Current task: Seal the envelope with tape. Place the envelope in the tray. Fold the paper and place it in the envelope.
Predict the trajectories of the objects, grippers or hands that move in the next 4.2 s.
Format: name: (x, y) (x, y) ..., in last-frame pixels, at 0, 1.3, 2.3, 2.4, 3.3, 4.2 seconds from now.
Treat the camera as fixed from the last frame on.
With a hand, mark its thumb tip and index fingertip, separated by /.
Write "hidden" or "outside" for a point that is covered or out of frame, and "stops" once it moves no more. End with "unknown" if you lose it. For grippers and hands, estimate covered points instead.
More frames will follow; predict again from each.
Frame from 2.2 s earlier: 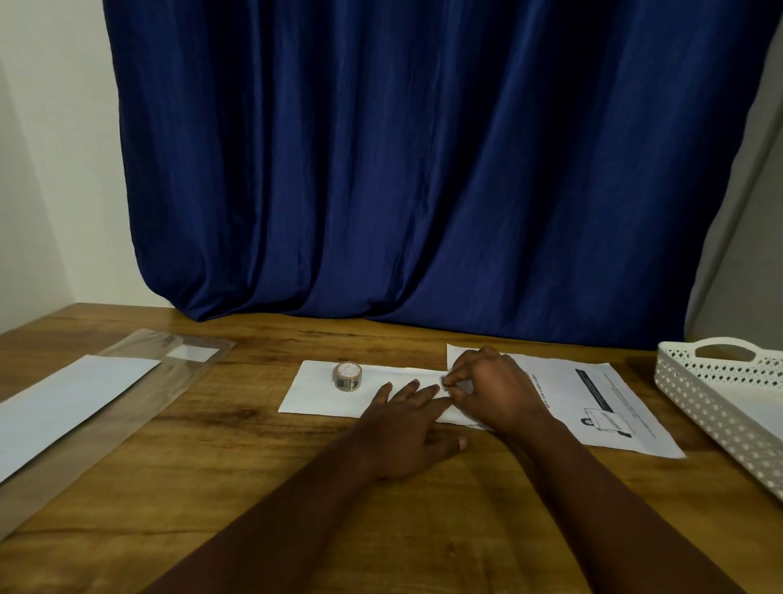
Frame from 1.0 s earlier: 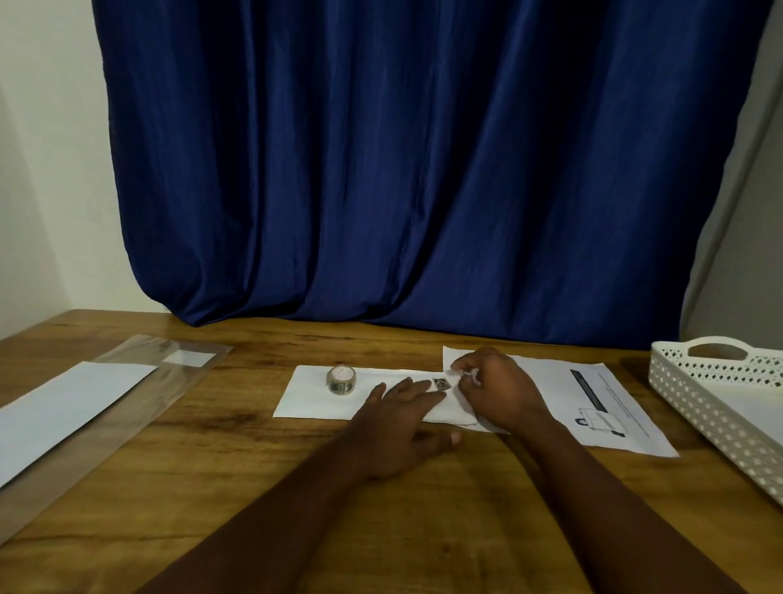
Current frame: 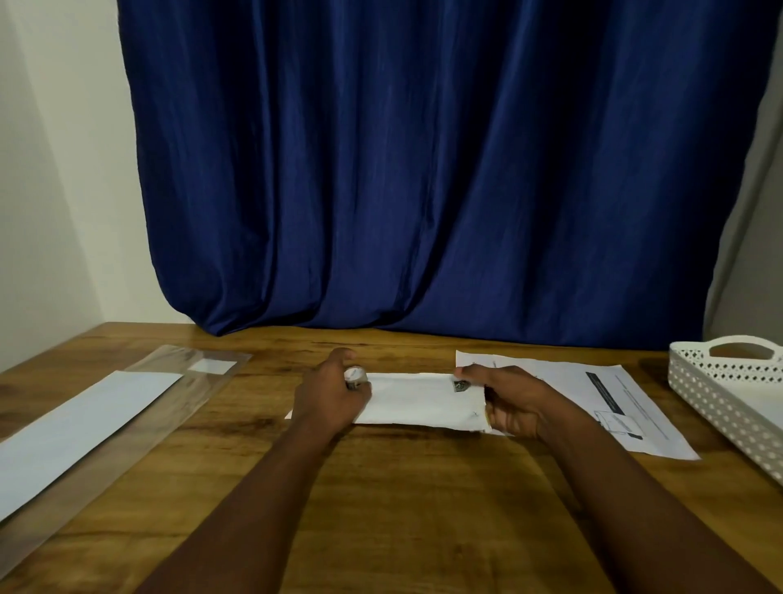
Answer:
white envelope: (394, 400) (430, 395) outside outside (780, 409) (780, 409)
small tape roll: (355, 378) (307, 382) stops
printed paper sheet: (575, 402) (575, 402) (575, 402) (575, 402) (575, 402) (452, 441)
left hand: (370, 383)/(355, 356) (419, 366)/(403, 336) (530, 459)/(518, 412) (530, 461)/(519, 416) (525, 445)/(505, 412) (397, 413)/(388, 382)
right hand: (451, 382)/(457, 382) (479, 396)/(474, 390) outside outside (698, 372)/(691, 362) (466, 383)/(472, 371)

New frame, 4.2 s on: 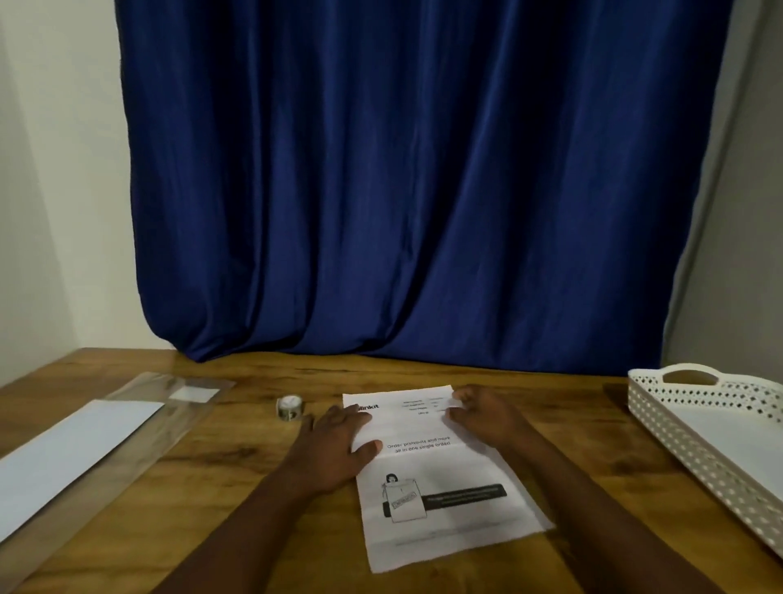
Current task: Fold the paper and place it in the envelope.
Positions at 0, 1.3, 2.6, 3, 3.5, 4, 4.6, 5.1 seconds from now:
printed paper sheet: (431, 468) (419, 435) (426, 476) (433, 455) (410, 433) (413, 426) (407, 415) (408, 416)
left hand: (378, 440)/(369, 409) (380, 435)/(357, 377) (346, 371)/(357, 362) (366, 382)/(370, 386) (384, 416)/(368, 389) (389, 406)/(386, 391) (408, 411)/(399, 388) (397, 411)/(402, 393)
right hand: (444, 411)/(450, 398) (478, 366)/(482, 373) (426, 406)/(429, 407) (442, 394)/(440, 397) (433, 399)/(427, 393) (421, 406)/(414, 386) (425, 402)/(407, 379) (451, 364)/(441, 366)

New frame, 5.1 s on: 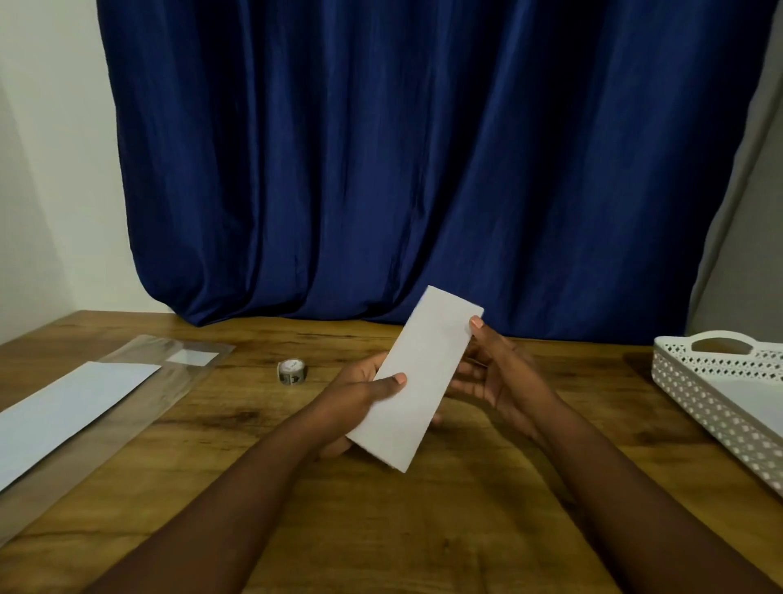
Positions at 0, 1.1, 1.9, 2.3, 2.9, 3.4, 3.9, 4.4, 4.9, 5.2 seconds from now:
printed paper sheet: (418, 377) (413, 389) (424, 414) (435, 384) (446, 377) (434, 385) (450, 382) (429, 387) (460, 395) (460, 405)
white envelope: (59, 415) (59, 415) (59, 415) (59, 415) (59, 415) (16, 435) (39, 295) (348, 234) (385, 300) (394, 315)
left hand: (405, 375)/(411, 357) (383, 401)/(387, 387) (407, 429)/(403, 373) (390, 376)/(346, 310) (347, 431)/(355, 425) (49, 458)/outside outside (332, 284)/(340, 271) (385, 338)/(389, 327) (380, 338)/(384, 325)
right hand: (465, 326)/(454, 329) (444, 392)/(439, 386) (430, 432)/(436, 394) (441, 376)/(447, 374) (444, 367)/(437, 367) (433, 377)/(423, 371) (434, 374)/(441, 345) (430, 361)/(416, 348) (456, 345)/(448, 342) (453, 349)/(446, 351)

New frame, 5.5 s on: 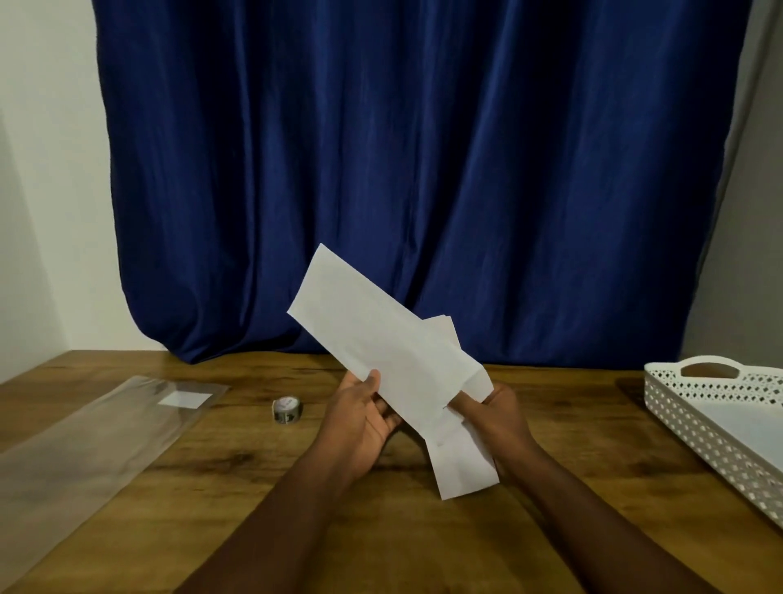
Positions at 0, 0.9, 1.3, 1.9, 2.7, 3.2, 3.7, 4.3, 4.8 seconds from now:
printed paper sheet: (459, 443) (446, 361) (451, 374) (439, 401) (424, 404) (446, 388) (450, 397) hidden hidden
white envelope: (385, 343) (387, 378) (301, 367) (294, 365) (293, 369) (347, 383) (357, 382) (421, 348) (499, 413)
left hand: (382, 373)/(380, 355) (399, 349)/(400, 359) (316, 323)/(321, 347) (309, 321)/(306, 352) (329, 336)/(286, 374) (373, 341)/(372, 368) (383, 343)/(400, 366) (382, 332)/(416, 372) (364, 334)/(371, 348)
right hand: (442, 391)/(450, 389) (451, 387)/(438, 368) (446, 379)/(475, 309) (439, 393)/(441, 373) (468, 443)/(457, 406) (427, 402)/(431, 382) (424, 402)/(425, 379) (469, 353)/(472, 347) (534, 326)/(530, 336)

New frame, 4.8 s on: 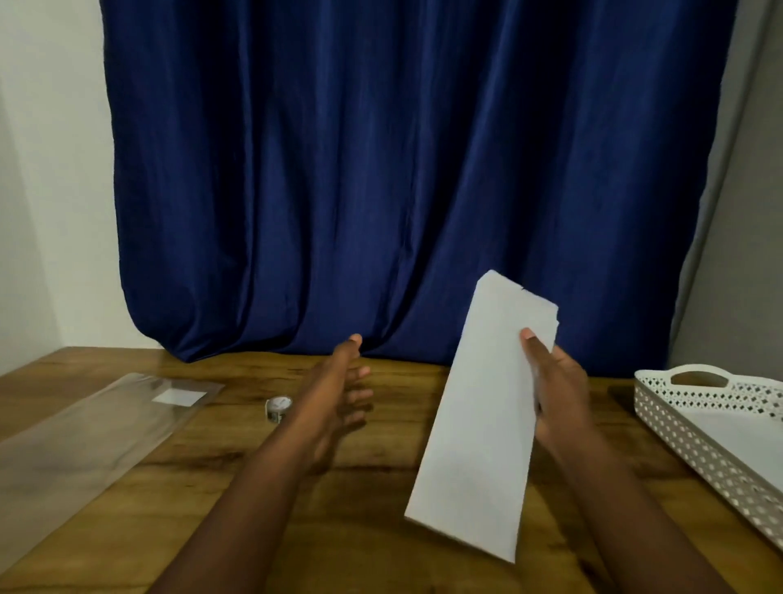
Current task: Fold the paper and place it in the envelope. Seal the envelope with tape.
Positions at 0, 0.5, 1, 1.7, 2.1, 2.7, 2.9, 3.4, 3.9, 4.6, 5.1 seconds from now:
small tape roll: (279, 409) (279, 409) (279, 409) (279, 409) (279, 409) (279, 409) (279, 409) (279, 409) (279, 409) (279, 409) (298, 389)
white envelope: (487, 414) (411, 406) (423, 361) (418, 483) (427, 500) (405, 512) (394, 534) (431, 422) (422, 393) (418, 428) (395, 432)
left hand: (358, 334)/(364, 348) (388, 341)/(394, 334) (393, 337)/(387, 315) (390, 388)/(392, 384) (394, 404)/(393, 394) (410, 415)/(411, 403) (426, 437)/(419, 406) (395, 444)/(381, 415) (355, 394)/(355, 389) (304, 411)/(279, 374) (312, 391)/(303, 375)
right hand: (524, 330)/(520, 339) (450, 357)/(446, 343) (466, 349)/(467, 320) (425, 420)/(418, 419) (438, 403)/(432, 397) (429, 405)/(433, 419) (428, 441)/(424, 445) (509, 359)/(506, 361) (499, 397)/(498, 391) (516, 430)/(505, 436) (483, 439)/(487, 426)

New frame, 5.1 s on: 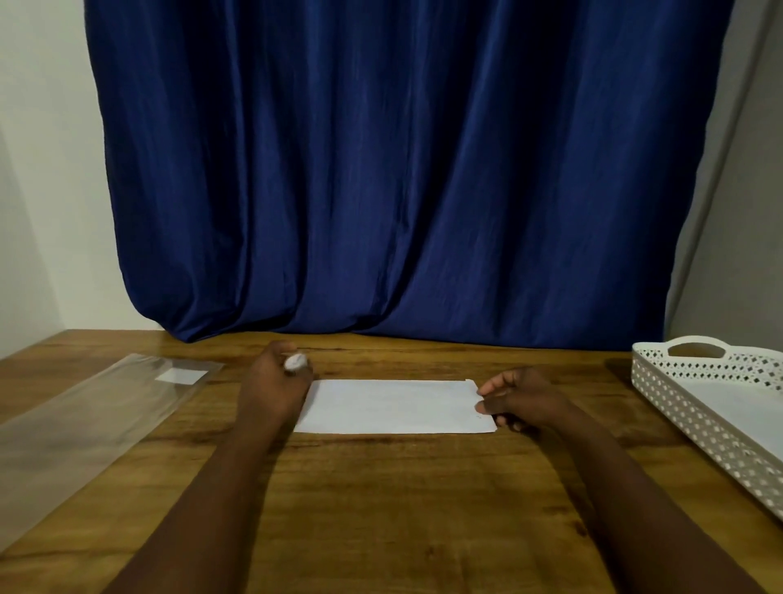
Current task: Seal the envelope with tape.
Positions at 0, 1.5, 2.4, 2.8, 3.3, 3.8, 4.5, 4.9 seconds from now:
small tape roll: (296, 364) (408, 389) (357, 390) (359, 391) (361, 393) (362, 396) (366, 393) (377, 395)
white envelope: (395, 407) (325, 418) (325, 418) (325, 418) (325, 418) (325, 418) (325, 418) (342, 422)
left hand: (311, 367)/(302, 352) (425, 395)/(399, 358) (379, 395)/(370, 355) (380, 397)/(371, 355) (381, 400)/(370, 357) (379, 409)/(371, 363) (383, 399)/(369, 359) (392, 398)/(377, 356)
right hand: (481, 411)/(485, 399) (427, 376)/(420, 376) (414, 398)/(410, 401) (413, 404)/(408, 405) (417, 414)/(412, 416) (413, 412)/(400, 394) (421, 403)/(423, 383) (421, 397)/(433, 400)

